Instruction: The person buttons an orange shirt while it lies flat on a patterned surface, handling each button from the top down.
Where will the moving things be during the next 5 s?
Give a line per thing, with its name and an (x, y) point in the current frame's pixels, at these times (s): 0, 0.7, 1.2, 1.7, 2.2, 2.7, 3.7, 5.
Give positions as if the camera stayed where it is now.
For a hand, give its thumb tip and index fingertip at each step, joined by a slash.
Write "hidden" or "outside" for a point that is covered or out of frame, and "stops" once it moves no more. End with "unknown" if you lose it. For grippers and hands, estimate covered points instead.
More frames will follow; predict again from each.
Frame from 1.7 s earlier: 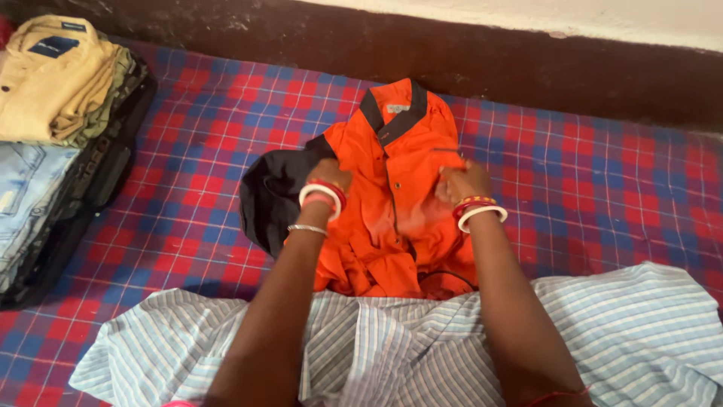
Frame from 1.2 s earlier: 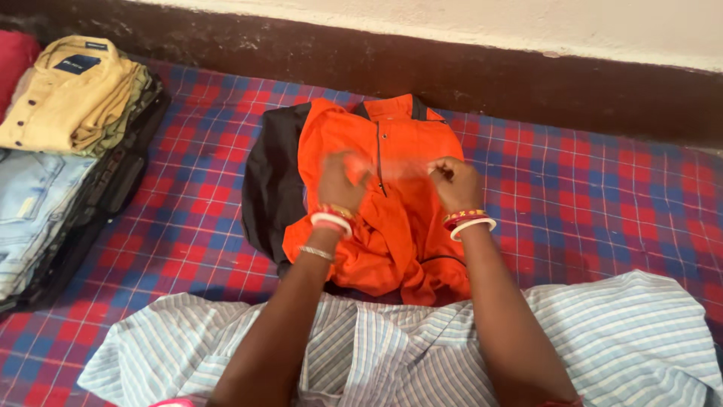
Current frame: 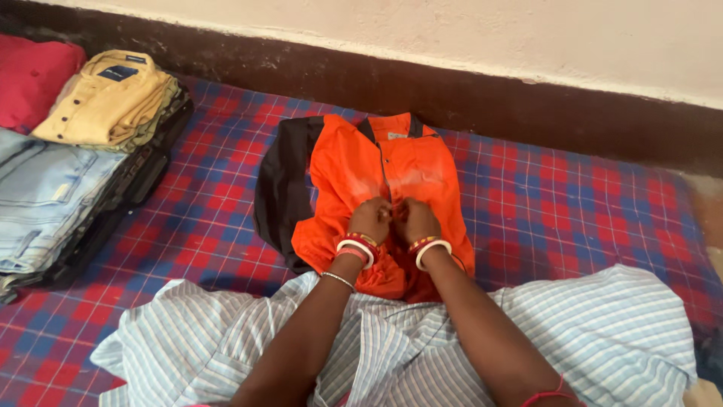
left hand: (386, 213)/(389, 210) (385, 204)/(383, 205) (385, 206)/(384, 207) (384, 210)/(385, 206) (384, 207)/(384, 207) (385, 204)/(389, 205) (388, 208)/(392, 206) (358, 196)/(320, 182)
right hand: (393, 212)/(402, 212) (406, 229)/(405, 211) (395, 208)/(404, 210) (393, 208)/(396, 206) (405, 206)/(404, 208) (413, 201)/(407, 200) (399, 204)/(397, 206) (428, 192)/(433, 202)

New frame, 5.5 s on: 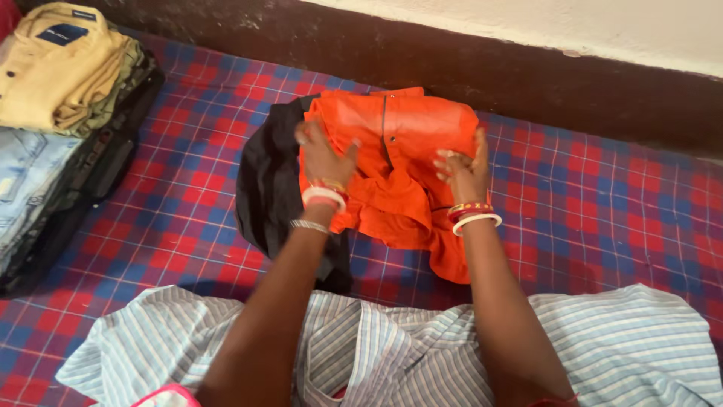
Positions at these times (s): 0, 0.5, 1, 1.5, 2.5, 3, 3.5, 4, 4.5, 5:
left hand: (358, 140)/(320, 118) (375, 216)/(366, 211) (362, 246)/(368, 215) (376, 275)/(370, 267) (399, 243)/(390, 232) (386, 204)/(387, 191) (386, 196)/(383, 196) stops
right hand: (449, 150)/(480, 129) (393, 241)/(408, 209) (392, 263)/(381, 255) (448, 224)/(460, 198) (453, 225)/(446, 219) (411, 222)/(418, 211) (412, 192)/(415, 192) (406, 195)/(405, 198) (395, 192)/(401, 193) (404, 186)/(400, 192)

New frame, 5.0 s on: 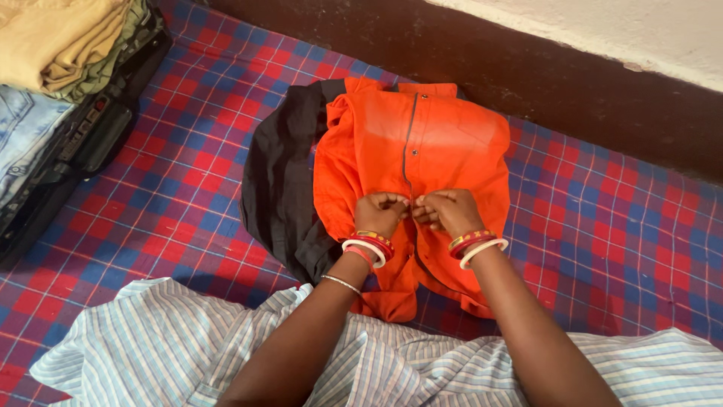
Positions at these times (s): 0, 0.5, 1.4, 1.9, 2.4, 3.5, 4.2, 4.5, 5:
orange shirt with black sleeves: (393, 187) (394, 187) (394, 188) (395, 196) (400, 202) (398, 194) (393, 191) (398, 195) (399, 191)
left hand: (403, 201)/(405, 203) (407, 199)/(406, 199) (406, 219)/(408, 198) (416, 256)/(408, 246) (409, 252)/(407, 248) (405, 252)/(402, 249) (424, 247)/(421, 243) (421, 247)/(419, 242) (418, 239)/(418, 235)
right hand: (426, 197)/(420, 204) (414, 205)/(421, 205) (422, 249)/(427, 240) (424, 256)/(430, 247) (425, 264)/(425, 250) (427, 248)/(426, 239) (439, 228)/(436, 226) (429, 244)/(436, 240) (426, 246)/(427, 243)

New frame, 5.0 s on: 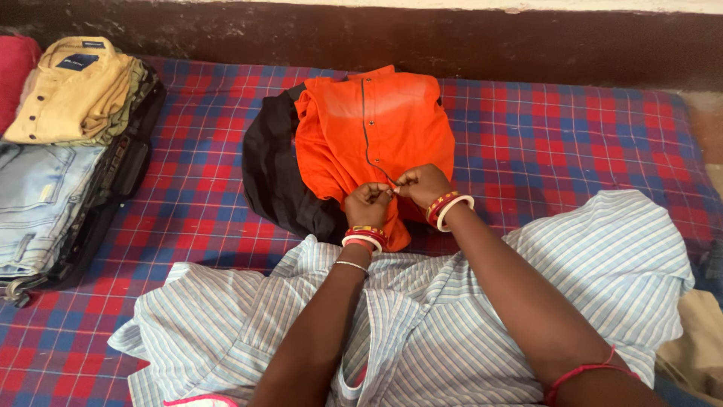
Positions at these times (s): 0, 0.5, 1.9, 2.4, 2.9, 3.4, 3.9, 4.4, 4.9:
left hand: (388, 189)/(388, 186) (388, 191)/(388, 188) (383, 190)/(381, 186) (391, 193)/(383, 181) (405, 244)/(403, 218) (405, 230)/(396, 216) (412, 226)/(405, 223) (412, 225)/(413, 219) (415, 200)/(417, 200)
right hand: (395, 190)/(396, 189) (401, 187)/(400, 190) (391, 187)/(393, 192) (423, 152)/(422, 157) (426, 168)/(423, 161) (426, 208)/(419, 206) (436, 202)/(437, 198) (445, 188)/(449, 192) (426, 194)/(426, 192)

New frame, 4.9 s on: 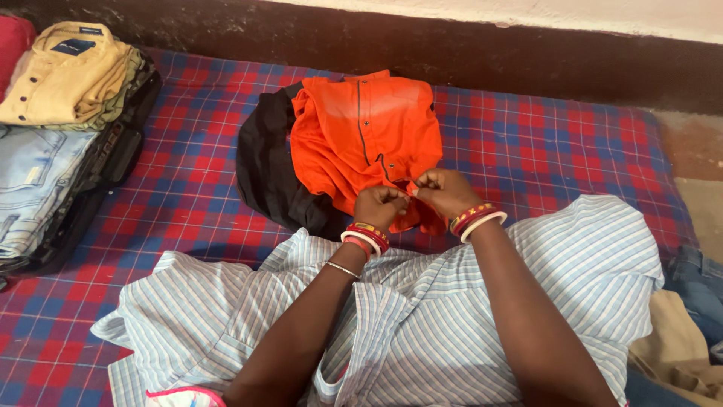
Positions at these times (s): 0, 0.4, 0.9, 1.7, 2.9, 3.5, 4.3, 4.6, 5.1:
orange shirt with black sleeves: (355, 153) (354, 151) (355, 151) (357, 151) (350, 150) (344, 162) (352, 199) (451, 198) (507, 177)
left hand: (404, 198)/(406, 199) (403, 198)/(406, 198) (401, 195)/(402, 198) (395, 194)/(397, 194) (387, 186)/(388, 199) (401, 209)/(397, 220) (364, 232)/(388, 212) (406, 119)/(391, 77) (377, 152)/(329, 118)
right hand: (415, 193)/(415, 191) (413, 195)/(419, 193) (416, 193)/(416, 197) (408, 194)/(405, 194) (396, 191)/(401, 197) (428, 154)/(411, 165) (473, 253)/(461, 246) (559, 159)/(566, 116) outside

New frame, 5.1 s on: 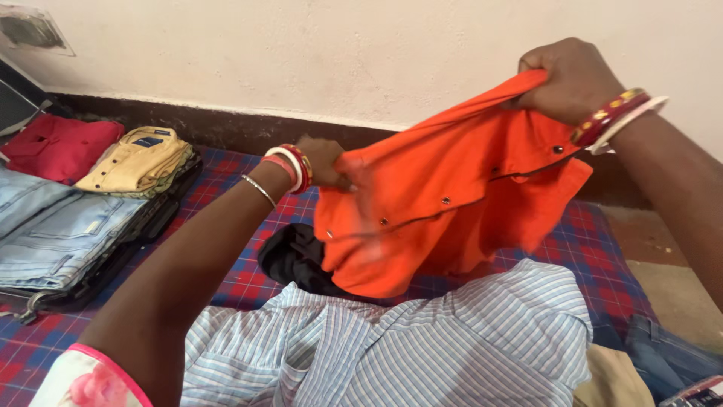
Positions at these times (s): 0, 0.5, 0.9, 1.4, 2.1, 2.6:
orange shirt with black sleeves: (424, 203) (409, 163) (413, 184) (410, 248) (403, 252) (387, 204)
left hand: (351, 190)/(326, 172) (317, 181)/(305, 166) (292, 146)/(286, 129) (334, 270)/(323, 275) (394, 289)/(400, 246) (317, 198)/(308, 166)
right hand: (512, 103)/(530, 96) (548, 60)/(560, 53) (541, 98)/(557, 91) (519, 168)/(507, 168) (519, 192)/(510, 181) (501, 175)/(492, 166)

